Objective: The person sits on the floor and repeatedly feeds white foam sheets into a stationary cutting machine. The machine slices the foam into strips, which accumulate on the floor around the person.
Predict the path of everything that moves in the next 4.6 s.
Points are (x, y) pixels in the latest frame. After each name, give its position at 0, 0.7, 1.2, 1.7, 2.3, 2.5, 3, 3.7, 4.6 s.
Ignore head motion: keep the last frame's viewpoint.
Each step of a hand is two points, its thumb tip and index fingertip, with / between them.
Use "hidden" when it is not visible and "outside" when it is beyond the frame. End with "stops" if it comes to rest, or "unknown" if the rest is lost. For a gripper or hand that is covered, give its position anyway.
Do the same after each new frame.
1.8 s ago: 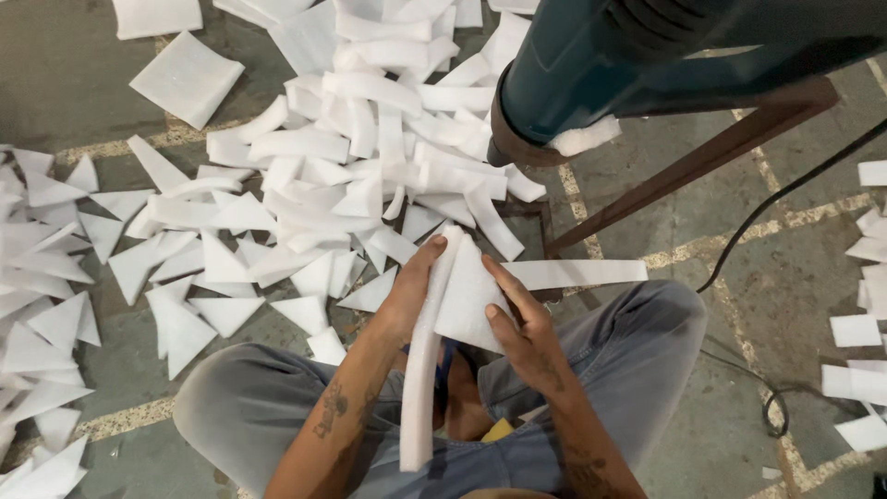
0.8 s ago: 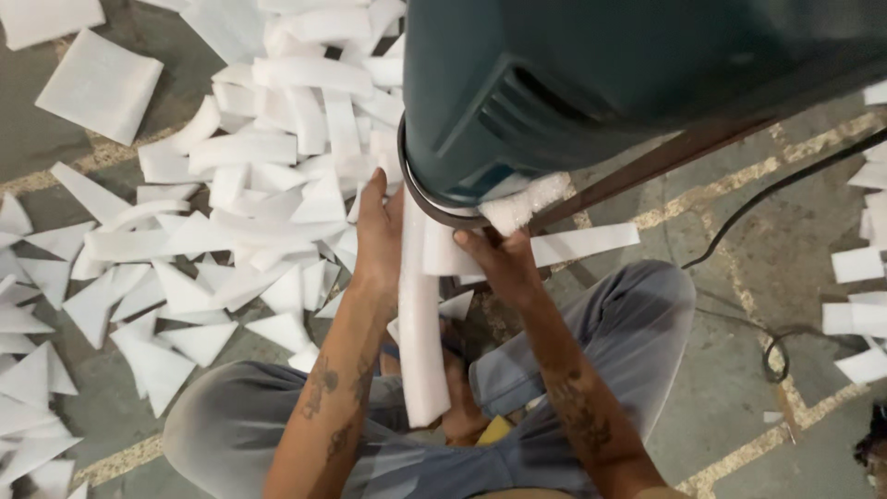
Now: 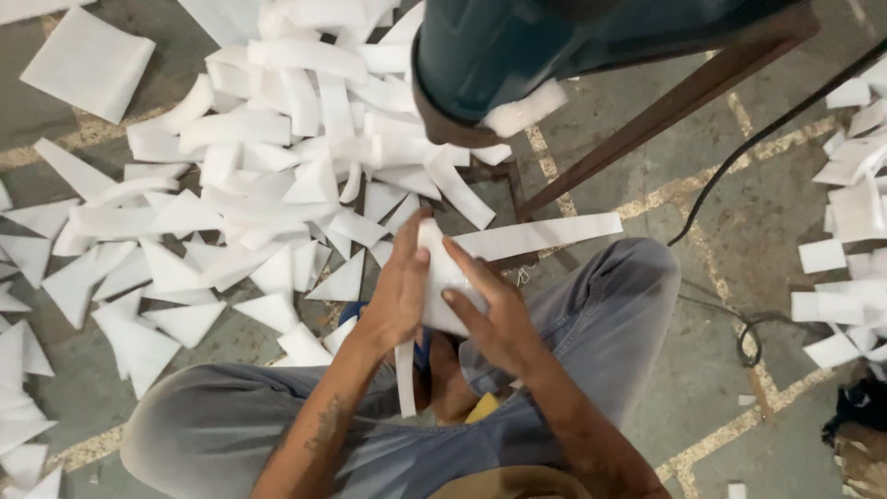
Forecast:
white foam strip: (407, 326) (276, 229) (292, 257) (342, 282) (410, 317) (414, 317) (421, 282) (412, 307) (495, 187)
white foam triangle: (446, 288) (352, 248) (360, 282) (388, 320) (444, 359) (448, 358) (455, 319) (439, 298) (445, 182)
white foam triangle: hidden hidden hidden (484, 245) (461, 278) (465, 279) (453, 248) (461, 238) (498, 236)
left hand: (415, 242)/(421, 203) (256, 184)/(256, 172) (247, 181)/(300, 185) (327, 214)/(367, 227) (425, 246)/(442, 214) (431, 247)/(446, 221) (382, 208)/(429, 188) (420, 223)/(429, 166) (473, 281)/(443, 295)
right hand: (442, 288)/(448, 235) (402, 256)/(396, 226) (376, 290)/(375, 271) (496, 237)/(492, 214) (475, 289)/(481, 230) (476, 292)/(483, 236) (465, 252)/(466, 207) (475, 259)/(482, 210) (504, 251)/(496, 241)

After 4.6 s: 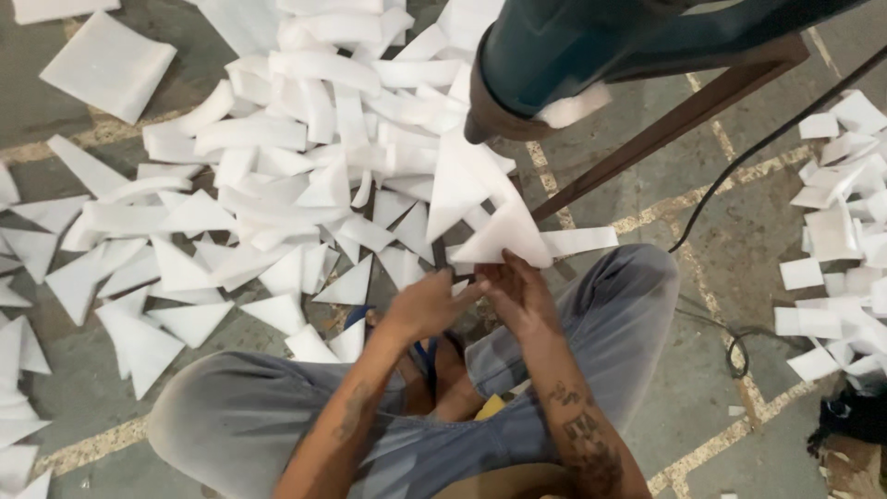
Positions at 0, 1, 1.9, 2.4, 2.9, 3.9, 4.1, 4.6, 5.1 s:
white foam strip: (502, 194) (518, 278) (511, 297) (492, 275) (460, 220) (485, 218) (459, 240) (505, 292) (510, 291)
white foam triangle: (455, 187) (479, 271) (490, 280) (469, 263) (434, 205) (460, 241) hidden hidden hidden
white foam triangle: (502, 241) hidden hidden hidden hidden hidden hidden (472, 278) (490, 279)
left hand: (481, 279)/(449, 293) (474, 262)/(473, 227) (491, 281)/(501, 236) (462, 248)/(467, 208) (425, 180)/(425, 136) (454, 233)/(445, 199) (422, 219)/(438, 220) (466, 270)/(475, 233) (485, 282)/(500, 232)
right hand: (507, 255)/(500, 246) (566, 239)/(555, 200) (543, 245)/(534, 203) (513, 208)/(479, 190) (470, 150)/(447, 133) (480, 266)/(485, 234) (481, 277)/(498, 234) (542, 263)/(538, 219) (552, 258)/(534, 216)

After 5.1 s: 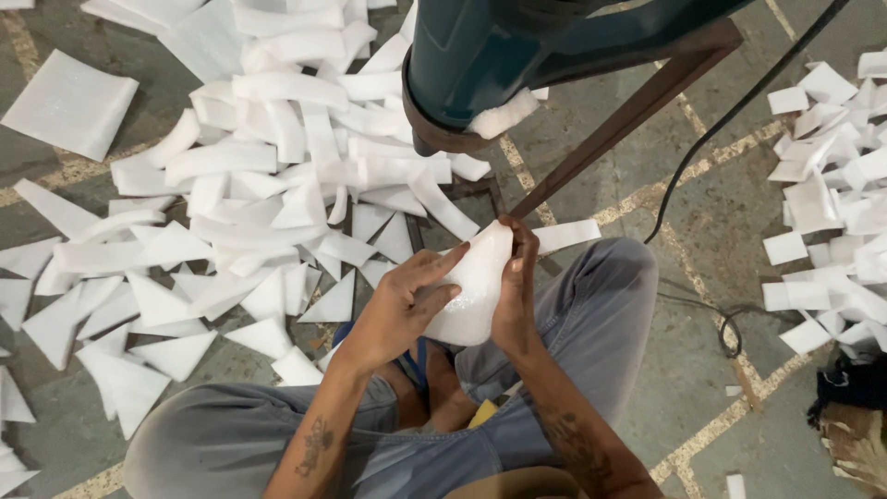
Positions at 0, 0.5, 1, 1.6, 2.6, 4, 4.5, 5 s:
white foam strip: (485, 298) (475, 300) (463, 282) (437, 222) (464, 281) hidden hidden hidden
white foam triangle: (464, 288) (458, 287) (442, 277) (406, 209) (448, 280) hidden hidden hidden
white foam strip: (258, 236) (258, 236) (258, 236) (258, 236) (258, 236) (258, 236) (276, 245) (294, 264)
left hand: (459, 292)/(468, 241) (451, 284)/(461, 238) (432, 263)/(439, 228) (395, 181)/(397, 149) (440, 265)/(441, 229) (94, 301)/(89, 284) (97, 317)/(101, 297) (127, 306)/(151, 289)
right hand: (521, 261)/(503, 220) (507, 248)/(491, 219) (486, 221)/(458, 212) (433, 163)/(424, 137) (510, 227)/(486, 192) (357, 385)/(337, 359) (322, 277)/(333, 254) (334, 307)/(356, 296)

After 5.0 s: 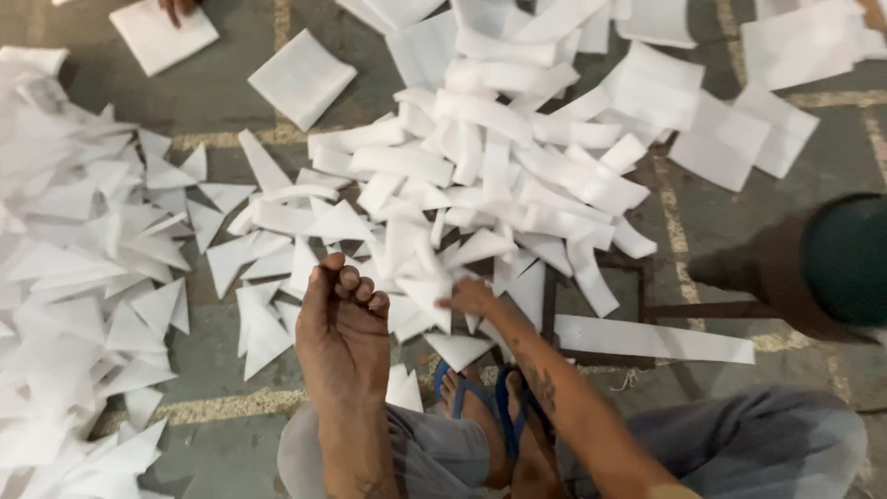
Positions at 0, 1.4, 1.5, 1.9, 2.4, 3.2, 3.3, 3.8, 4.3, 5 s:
white foam strip: (423, 263) (584, 400) (585, 435) (625, 472) outside (654, 496) (648, 488) (688, 406) (654, 347) (629, 491)
white foam triangle: hidden (595, 332) (569, 341) (576, 345) (590, 377) (582, 386) (580, 385) (589, 325) (578, 305) (561, 364)
left hand: (313, 275)/(335, 266) (507, 282)/(530, 264) (517, 284)/(537, 274) (550, 295)/(563, 315) (575, 311)/(584, 292) (568, 308)/(586, 300) (562, 302)/(584, 298) (536, 237)/(604, 254) (542, 190)/(597, 200) (543, 323)/(533, 266)
right hand: (434, 311)/(455, 306) (595, 369)/(595, 335) (565, 378)/(582, 328) (597, 407)/(576, 327) (572, 416)/(612, 335) (587, 407)/(603, 337) (585, 402)/(601, 335) (579, 339)/(600, 284) (585, 296)/(603, 259) (569, 364)/(585, 314)

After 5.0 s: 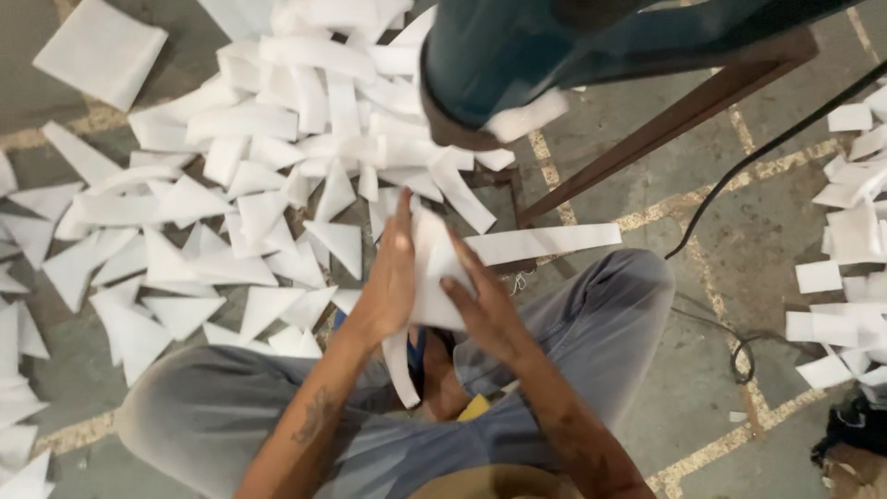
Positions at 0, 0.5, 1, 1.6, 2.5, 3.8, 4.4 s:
white foam strip: (398, 333) (317, 250) (301, 266) (400, 303) (422, 289) (495, 198) (462, 183)
white foam triangle: (437, 277) (373, 240) (368, 285) (439, 329) (456, 318) (466, 234) (430, 156)
white foam triangle: hidden hidden hidden (454, 249) (457, 243) (500, 192) (448, 229)
left hand: (397, 239)/(397, 194) (265, 186)/(281, 180) (262, 193)/(315, 185) (408, 216)/(425, 199) (383, 203)/(433, 184) (432, 221)/(424, 195) (423, 220)/(428, 215)
right hand: (444, 275)/(454, 228) (396, 252)/(395, 220) (384, 242)/(395, 222) (472, 264)/(482, 212) (465, 256)/(472, 209) (509, 238)/(507, 210) (447, 289)/(436, 288)

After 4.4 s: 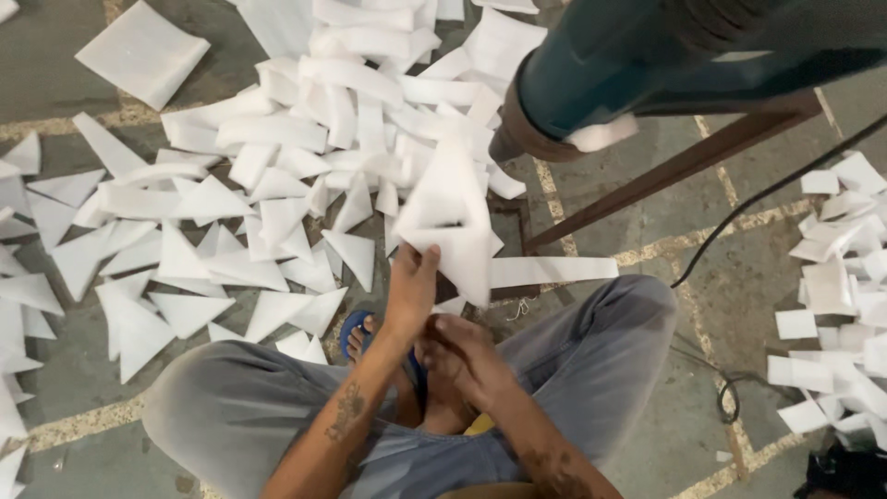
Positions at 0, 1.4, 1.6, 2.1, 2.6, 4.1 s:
white foam strip: (474, 215) (497, 322) (494, 321) (478, 290) (461, 237) (488, 270)
white foam triangle: (446, 187) (480, 310) (479, 306) (460, 278) (438, 220) (463, 301)
left hand: (435, 246)/(438, 242) (487, 299)/(497, 263) (484, 294)/(493, 259) (460, 250)/(467, 220) (446, 164)/(447, 135) (461, 277)/(455, 257)
right hand: (452, 314)/(440, 312) (534, 271)/(522, 235) (529, 265)/(512, 234) (502, 227)/(471, 213) (478, 180)/(456, 171) (493, 312)/(504, 270)

